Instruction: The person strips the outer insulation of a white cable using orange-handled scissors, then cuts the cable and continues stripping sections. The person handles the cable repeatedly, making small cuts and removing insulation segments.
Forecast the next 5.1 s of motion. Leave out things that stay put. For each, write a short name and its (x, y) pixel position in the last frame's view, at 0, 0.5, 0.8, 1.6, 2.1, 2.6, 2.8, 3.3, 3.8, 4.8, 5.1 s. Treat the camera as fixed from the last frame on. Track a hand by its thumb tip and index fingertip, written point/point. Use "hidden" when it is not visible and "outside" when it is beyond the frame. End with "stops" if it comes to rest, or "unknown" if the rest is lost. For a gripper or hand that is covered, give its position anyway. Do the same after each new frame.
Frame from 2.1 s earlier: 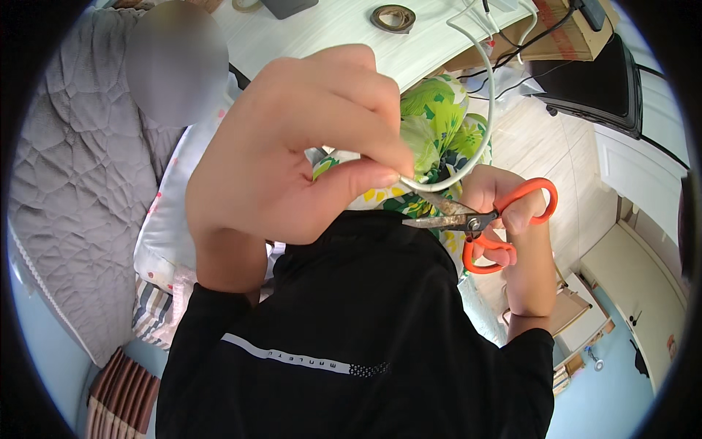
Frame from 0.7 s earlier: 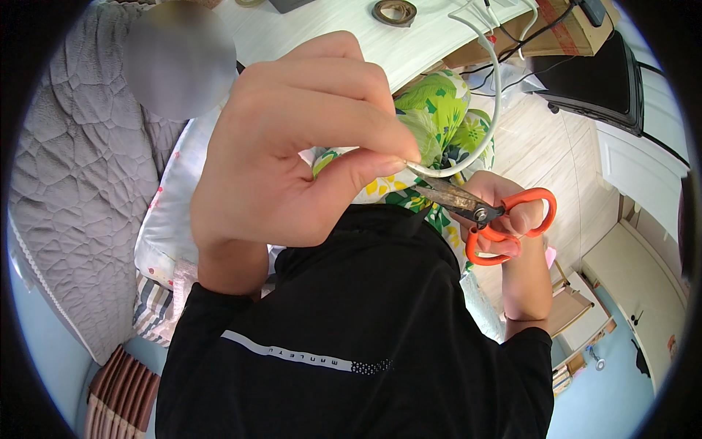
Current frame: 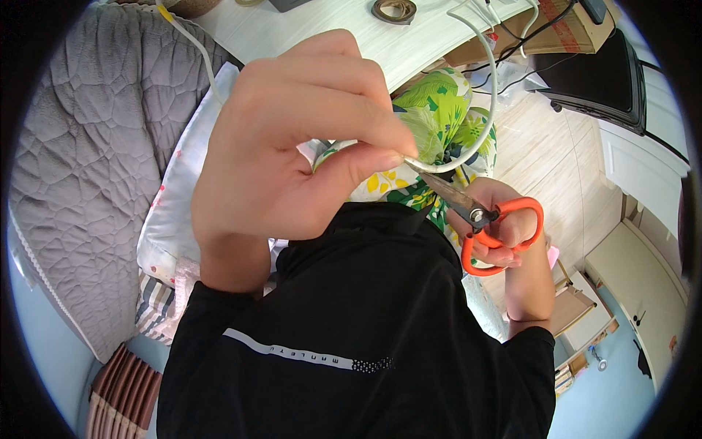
orange-handled scissors: (483, 222) (451, 222) (439, 236) (451, 244) (455, 249) (462, 242) (468, 236) (469, 226) (474, 219) (404, 95) (345, 32)
white charging cable: (428, 168) (407, 161) (404, 183) (403, 211) (404, 236) (409, 237) (420, 237) (426, 243) (437, 246) (383, 65) (389, 84)
left hand: (375, 158)/(400, 147) (362, 151)/(381, 140) (364, 168)/(380, 157) (379, 201)/(383, 189) (378, 227)/(390, 210) (385, 222)/(394, 214) (397, 222)/(404, 214) (402, 225)/(405, 221) (418, 224)/(415, 226) (339, 85)/(352, 61) (340, 104)/(344, 63)
right hand: (511, 238)/(496, 250) (474, 271)/(465, 254) (478, 238)/(452, 264) (482, 249)/(467, 269) (491, 262)/(461, 270) (490, 268)/(468, 253) (491, 267)/(477, 238) (490, 265)/(471, 221) (461, 263)/(463, 201) (383, 97)/(422, 90) (364, 57)/(373, 31)

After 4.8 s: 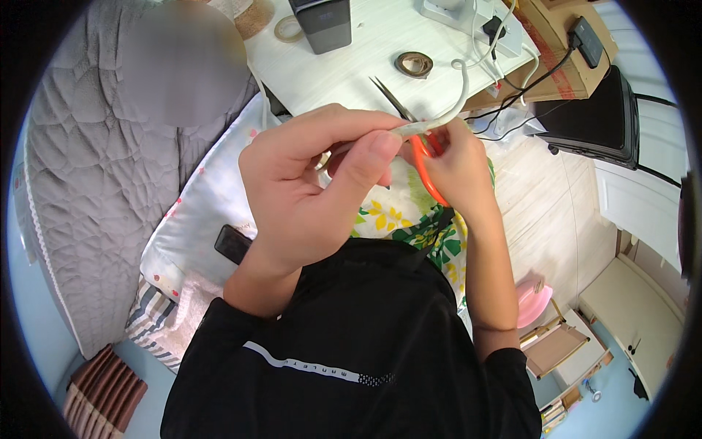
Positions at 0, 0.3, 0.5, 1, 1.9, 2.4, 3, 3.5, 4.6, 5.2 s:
orange-handled scissors: (419, 145) (375, 82) stops
white charging cable: (417, 128) (421, 145) (438, 160) (460, 185) (467, 205) (466, 221) (469, 211) (478, 228) (477, 207) (492, 215)
left hand: (385, 141)/(393, 120) (382, 155)/(392, 125) (395, 164)/(407, 143) (411, 182)/(430, 172) (437, 214)/(438, 196) (427, 231)/(429, 206) (437, 215)/(453, 203) (448, 224)/(467, 221) (456, 221)/(454, 192) (457, 212)/(487, 206)
right hand: (400, 145)/(434, 140) (386, 106)/(396, 83) (399, 114)/(407, 103) (468, 192)/(492, 185) (472, 205)/(499, 215) (472, 225)/(504, 222) (496, 210)/(509, 215) (506, 213)/(512, 224) (473, 223)/(488, 199) (499, 230)/(498, 214)

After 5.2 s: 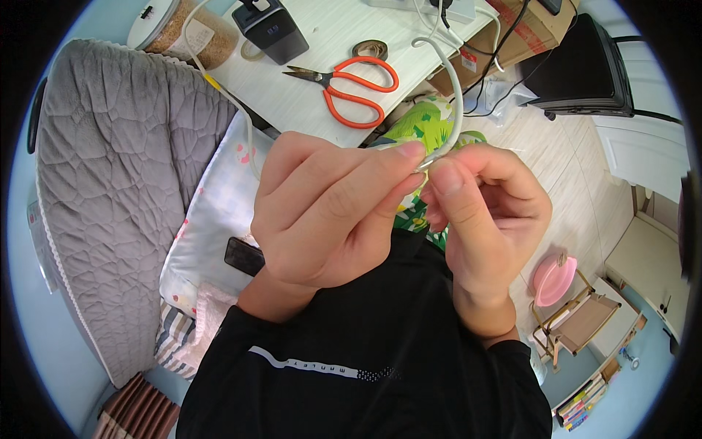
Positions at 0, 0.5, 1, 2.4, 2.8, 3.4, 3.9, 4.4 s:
white charging cable: (432, 158) (431, 156) (438, 149) (444, 154) (446, 153) (445, 149) (442, 148) (449, 154)
left hand: (400, 165)/(414, 145) (403, 169)/(411, 148) (408, 173)/(416, 142) (409, 168)/(422, 160) (413, 168)/(425, 159) (398, 166)/(418, 158) (389, 167)/(420, 157) (407, 167)/(424, 161)
right hand: (444, 171)/(443, 157) (433, 169)/(458, 158) (449, 160)/(447, 132) (452, 168)/(452, 157) (455, 161)/(458, 160) (465, 153)/(454, 146) (458, 160)/(448, 144) (466, 163)/(457, 151)

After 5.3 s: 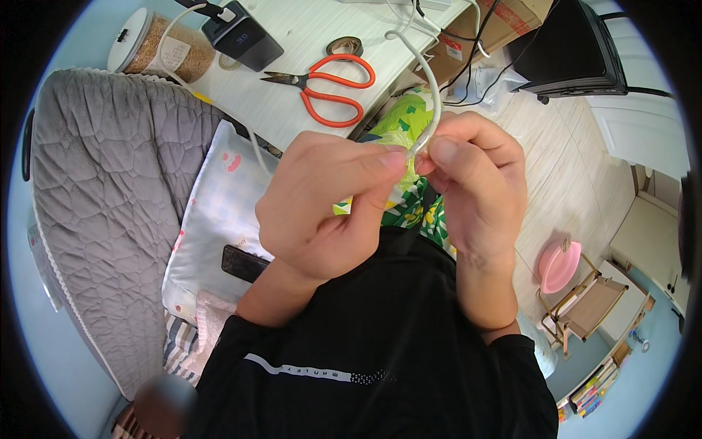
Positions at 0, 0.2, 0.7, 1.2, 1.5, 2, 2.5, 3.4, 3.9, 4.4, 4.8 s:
white charging cable: (420, 143) (408, 139) (397, 138) (388, 135) (398, 139) (377, 117) (332, 119) (311, 114) (300, 128) (318, 121) (311, 123)
left hand: (376, 166)/(391, 154) (385, 168)/(379, 152) (377, 165)/(369, 145) (367, 164)/(364, 140) (375, 174)/(374, 147) (347, 147)/(352, 121) (335, 150)/(328, 129) (296, 136)/(298, 112) (295, 138)/(283, 120) (303, 134)/(294, 115) (307, 127)/(295, 115)
right hand: (440, 143)/(429, 139) (431, 140)/(416, 138) (418, 147)/(411, 135) (400, 142)/(420, 128) (403, 138)/(419, 129) (398, 143)/(410, 143) (348, 74)/(335, 101) (304, 81)/(306, 92) (291, 99)/(300, 116) (315, 81)/(310, 97) (306, 85)/(303, 100)

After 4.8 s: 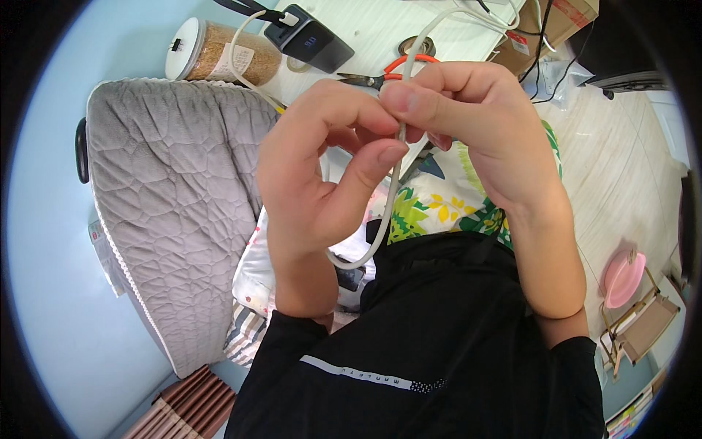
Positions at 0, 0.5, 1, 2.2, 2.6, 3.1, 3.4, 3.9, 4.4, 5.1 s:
orange-handled scissors: (383, 80) (383, 80) (383, 80) (383, 80) (383, 80) (383, 80) (383, 80) (385, 81) (502, 182) (555, 227)
white charging cable: (401, 134) (419, 128) (409, 124) (396, 138) (397, 139) (401, 133) (396, 132) (412, 138) (453, 104) (568, 136)
left hand: (398, 139)/(385, 125) (399, 133)/(387, 125) (406, 125)/(394, 112) (389, 145)/(375, 126) (390, 138)/(377, 135) (384, 153)/(384, 127) (403, 164)/(398, 152) (417, 173)/(399, 161) (443, 129)/(463, 119) (562, 165)/(561, 135)
right hand: (394, 95)/(390, 109) (423, 63)/(416, 98) (402, 85)/(404, 107) (391, 99)/(397, 127) (389, 103)/(389, 124) (418, 79)/(394, 101) (432, 83)/(396, 104) (418, 101)/(418, 80) (487, 199)/(496, 169) (514, 239)/(546, 223)

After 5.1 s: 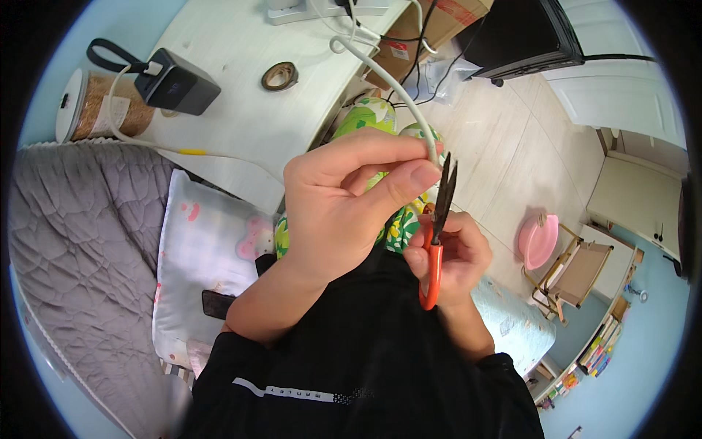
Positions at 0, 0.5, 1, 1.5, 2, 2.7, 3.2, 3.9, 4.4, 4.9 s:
orange-handled scissors: (437, 233) (427, 235) (415, 236) (406, 232) (409, 233) (408, 235) (412, 232) (392, 232) (346, 149) (252, 103)
white charging cable: (431, 146) (430, 145) (425, 140) (409, 137) (407, 142) (406, 143) (413, 146) (372, 134) (272, 132) (268, 150)
left hand: (426, 178)/(424, 146) (425, 178)/(424, 146) (409, 167)/(424, 125) (403, 170)/(410, 96) (399, 174)/(405, 96) (401, 173)/(403, 99) (404, 165)/(410, 101) (360, 154)/(363, 89) (250, 151)/(272, 85) (257, 184)/(265, 101)
right hand: (396, 252)/(429, 228) (388, 255)/(426, 234) (380, 255)/(423, 241) (376, 254)/(421, 238) (378, 254)/(425, 244) (376, 255)/(417, 249) (384, 254)/(414, 248) (363, 252)/(399, 247) (344, 166)/(361, 151) (263, 131)/(270, 115)

